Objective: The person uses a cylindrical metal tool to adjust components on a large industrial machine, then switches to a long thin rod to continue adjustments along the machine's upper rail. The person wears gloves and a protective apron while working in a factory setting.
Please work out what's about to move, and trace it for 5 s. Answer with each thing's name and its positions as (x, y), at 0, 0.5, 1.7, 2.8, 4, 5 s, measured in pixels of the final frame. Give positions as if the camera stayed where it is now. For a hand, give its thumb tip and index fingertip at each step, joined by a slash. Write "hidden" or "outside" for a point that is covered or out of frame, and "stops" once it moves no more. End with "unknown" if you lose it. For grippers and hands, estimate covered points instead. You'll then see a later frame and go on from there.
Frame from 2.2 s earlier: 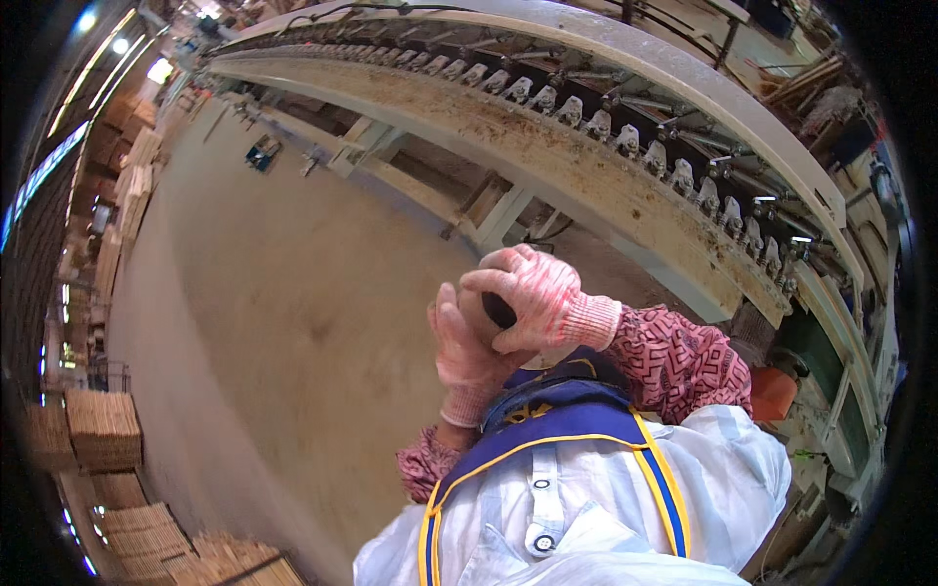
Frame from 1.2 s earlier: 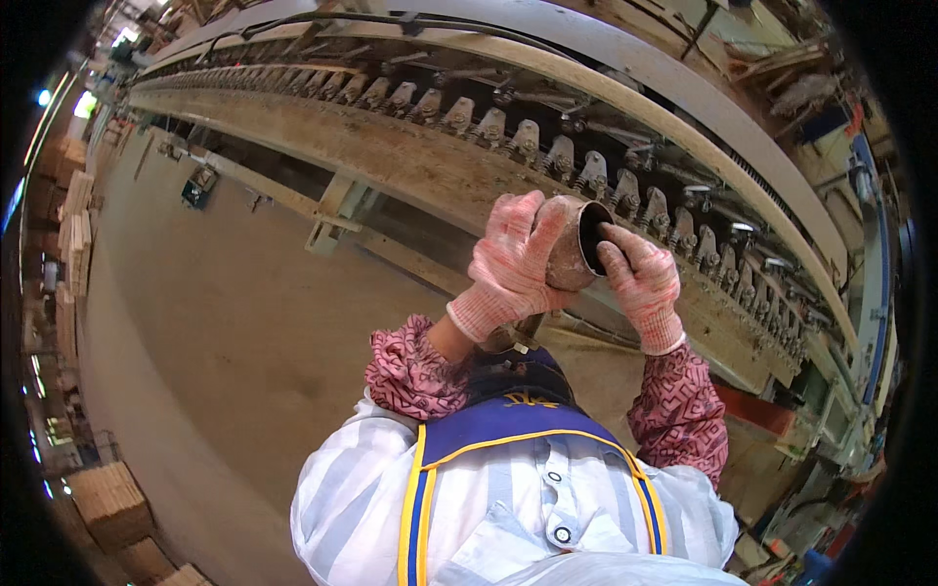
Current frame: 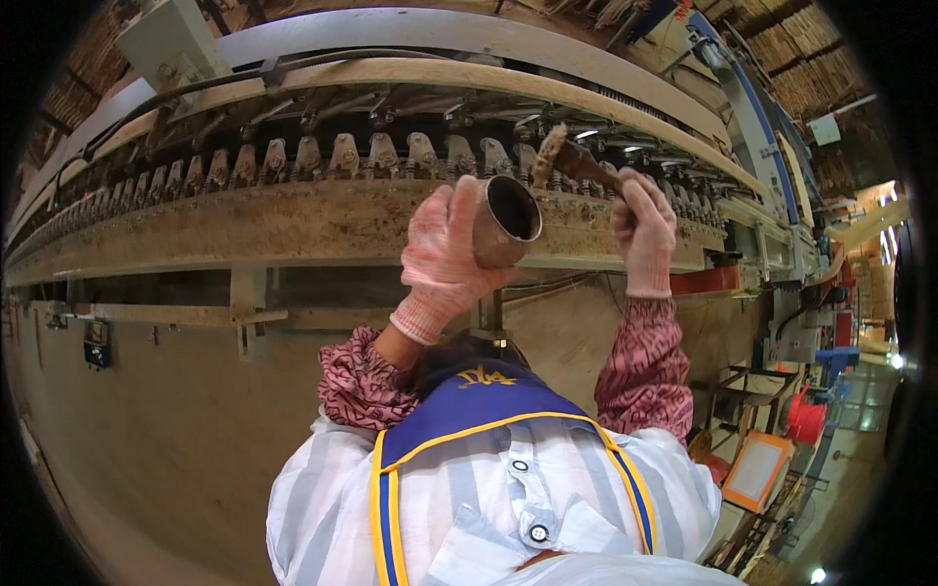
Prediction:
dark-handled paintbrush: (580, 164) (542, 131) (530, 124) (549, 216) (541, 128) (530, 125)
left hand: (507, 272)/(471, 181) (506, 274)/(465, 181) (509, 265)/(468, 174) (518, 268)/(498, 179) (512, 259)/(469, 171) unknown
right hand: (627, 182)/(622, 174) (564, 138)/(556, 119) (550, 129)/(544, 111) (550, 227)/(544, 206) (575, 135)/(568, 118) (561, 120)/(550, 103)

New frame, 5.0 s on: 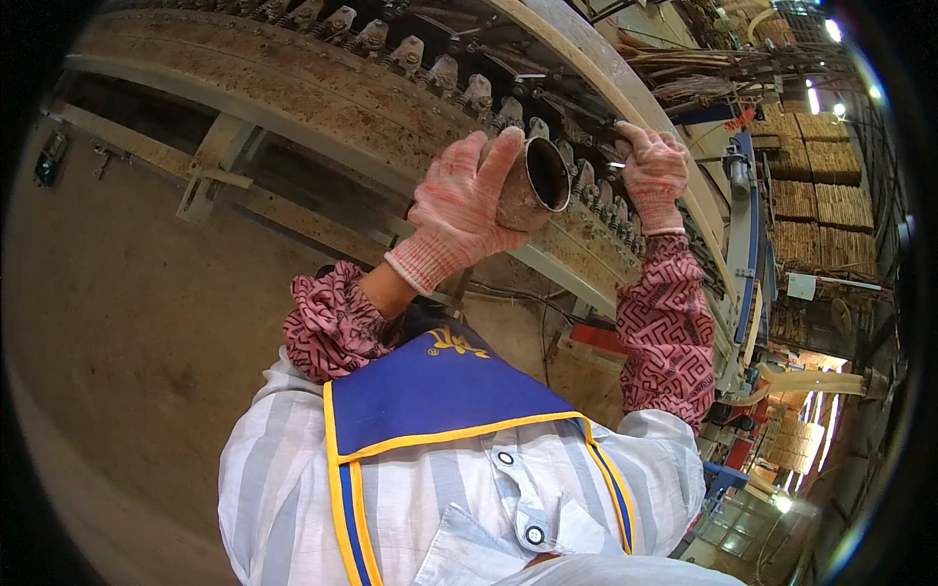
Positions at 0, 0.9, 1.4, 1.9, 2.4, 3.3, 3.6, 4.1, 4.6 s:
cylindrical metal cup: hidden (535, 194) (535, 192) (534, 191) (531, 196) (547, 192) (560, 201) (568, 207) (571, 207)
dark-handled paintbrush: (592, 132) (583, 133) (583, 130) (576, 128) (579, 131) (592, 201) (583, 206) (589, 225) (592, 230)
right hand: (621, 143)/(621, 124) (605, 150)/(608, 131) (607, 149)/(609, 131) (602, 145)/(602, 128) (604, 147)/(607, 129) (635, 218)/(640, 197) (587, 218)/(595, 199) (581, 229)/(585, 211) (591, 237)/(583, 219)

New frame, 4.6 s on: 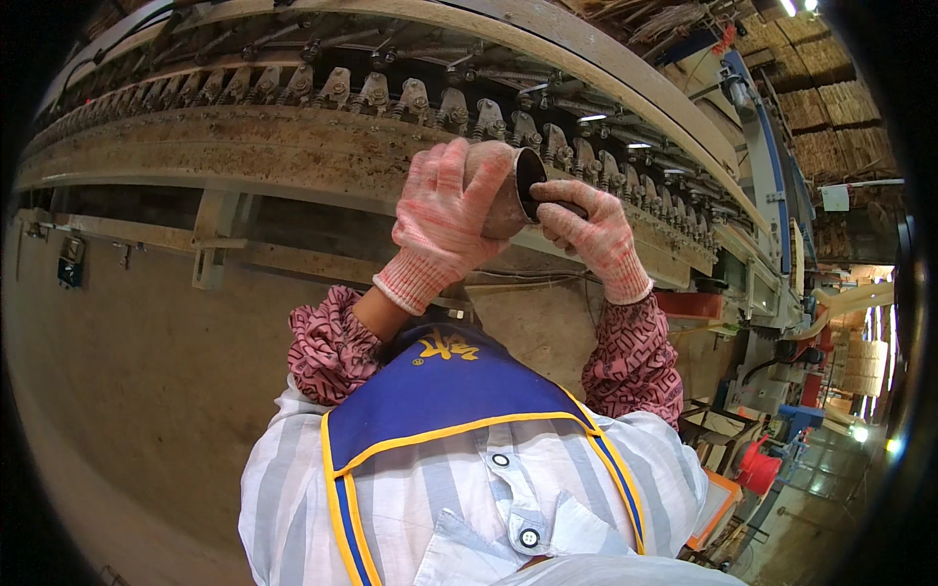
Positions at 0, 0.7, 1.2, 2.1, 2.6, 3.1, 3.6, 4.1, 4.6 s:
cylindrical metal cup: (511, 189) (498, 172) (492, 174) (490, 175) stops
dark-handled paintbrush: (548, 207) (559, 103) (546, 101) (543, 101) (539, 102) (546, 99) (528, 172) (510, 181) (569, 115)
left hand: (496, 234)/(509, 156) (489, 229)/(465, 123) (485, 230)/(457, 128) unknown
right hand: (546, 215)/(536, 196) (590, 118)/(595, 99) (576, 111)/(569, 94) (570, 114)/(568, 96) (569, 113)/(565, 97) (578, 111)/(575, 93) (574, 185)/(567, 161) (536, 189)/(522, 167) (617, 145)/(625, 122)

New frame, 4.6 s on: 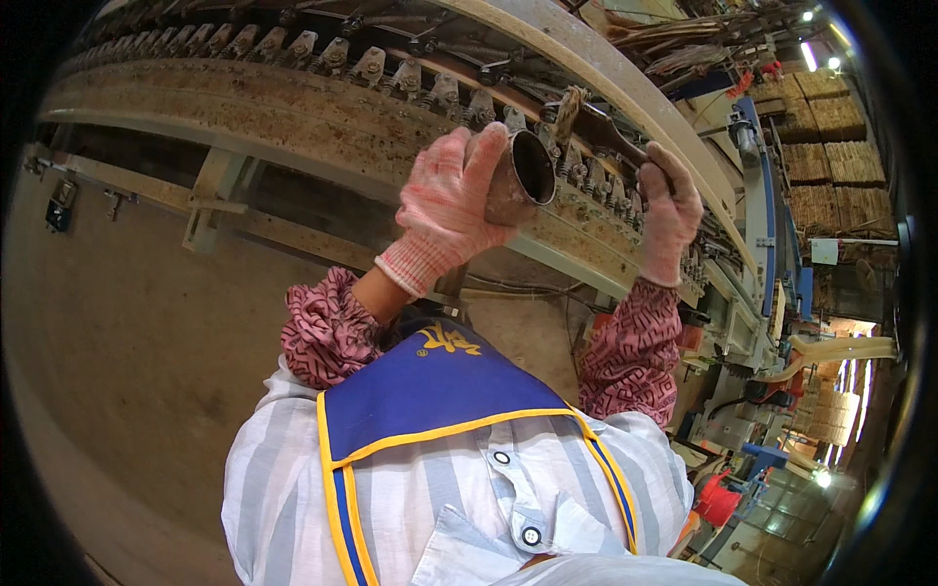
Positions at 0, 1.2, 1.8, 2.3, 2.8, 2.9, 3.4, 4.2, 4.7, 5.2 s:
dark-handled paintbrush: (602, 133) (576, 124) (575, 123) (577, 123) (578, 121) (578, 121) (565, 177) (617, 149) (578, 124) (571, 117)
right hand: (642, 168)/(652, 149) (604, 149)/(599, 132) (606, 152)/(599, 134) (601, 149)/(600, 135) (601, 151)/(599, 134) (605, 153)/(605, 136) (616, 206)/(625, 181) (661, 186)/(671, 168) (599, 148)/(598, 134) (604, 148)/(598, 133)

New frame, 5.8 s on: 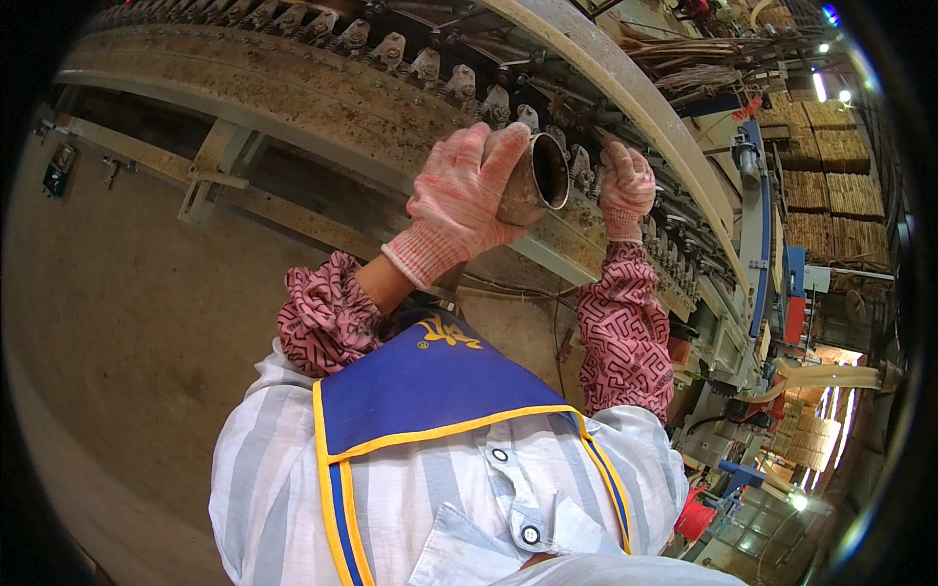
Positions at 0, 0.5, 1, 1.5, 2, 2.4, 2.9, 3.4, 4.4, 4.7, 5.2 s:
dark-handled paintbrush: (582, 123) (585, 124) (586, 126) (586, 126) (613, 145) (586, 123) (580, 122) stops
right hand: (609, 155)/(606, 137) (610, 154)/(610, 141) (609, 156)/(610, 142) (606, 157)/(610, 142) (631, 180)/(641, 165) (606, 149)/(608, 133) (603, 146)/(604, 132) stops

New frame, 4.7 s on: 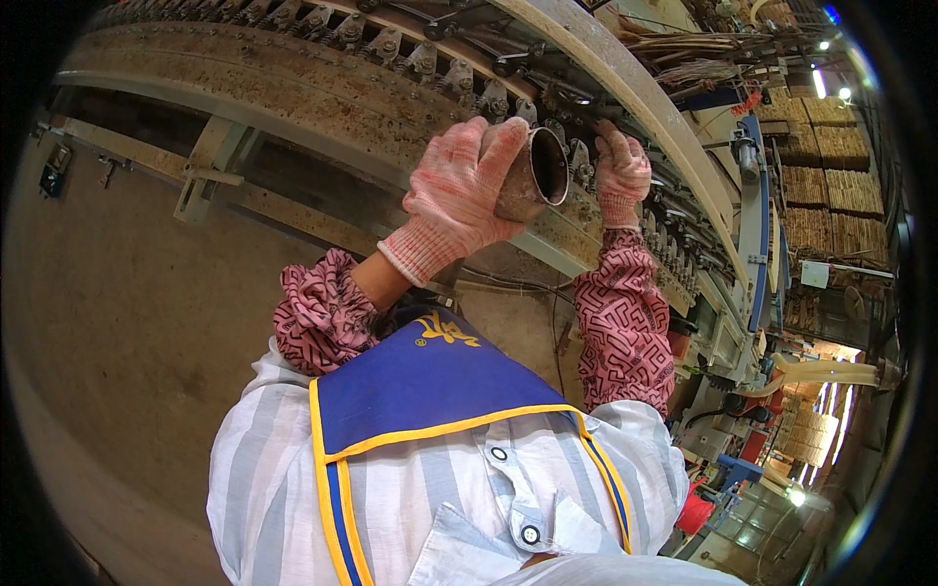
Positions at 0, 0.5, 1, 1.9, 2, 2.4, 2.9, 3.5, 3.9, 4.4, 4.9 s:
cylindrical metal cup: (533, 174) (533, 174) (533, 174) (532, 174) (532, 174) (532, 174) (533, 175) (532, 173) (528, 172) (532, 180) (544, 190)
dark-handled paintbrush: (576, 116) (577, 115) (576, 115) (576, 116) (576, 116) (577, 116) (576, 117) (582, 119) (620, 152) (578, 194) (576, 218)
left hand: (512, 223)/(522, 126) (512, 224)/(521, 125) (513, 224)/(524, 127) (513, 223)/(524, 126) (513, 222)/(523, 126) (513, 224)/(524, 127) (513, 222)/(523, 126) (511, 222)/(522, 124) (511, 224)/(518, 123) (516, 226)/(538, 136) (520, 232)/(564, 157)
right hand: (597, 139)/(600, 123) (598, 139)/(599, 124) (599, 139)/(599, 125) (600, 141)/(601, 124) (600, 143)/(602, 125) (599, 142)/(601, 125) (600, 144)/(599, 126) (597, 146)/(603, 131) (639, 196)/(652, 184) (625, 220)/(632, 198) (571, 221)/(564, 199)

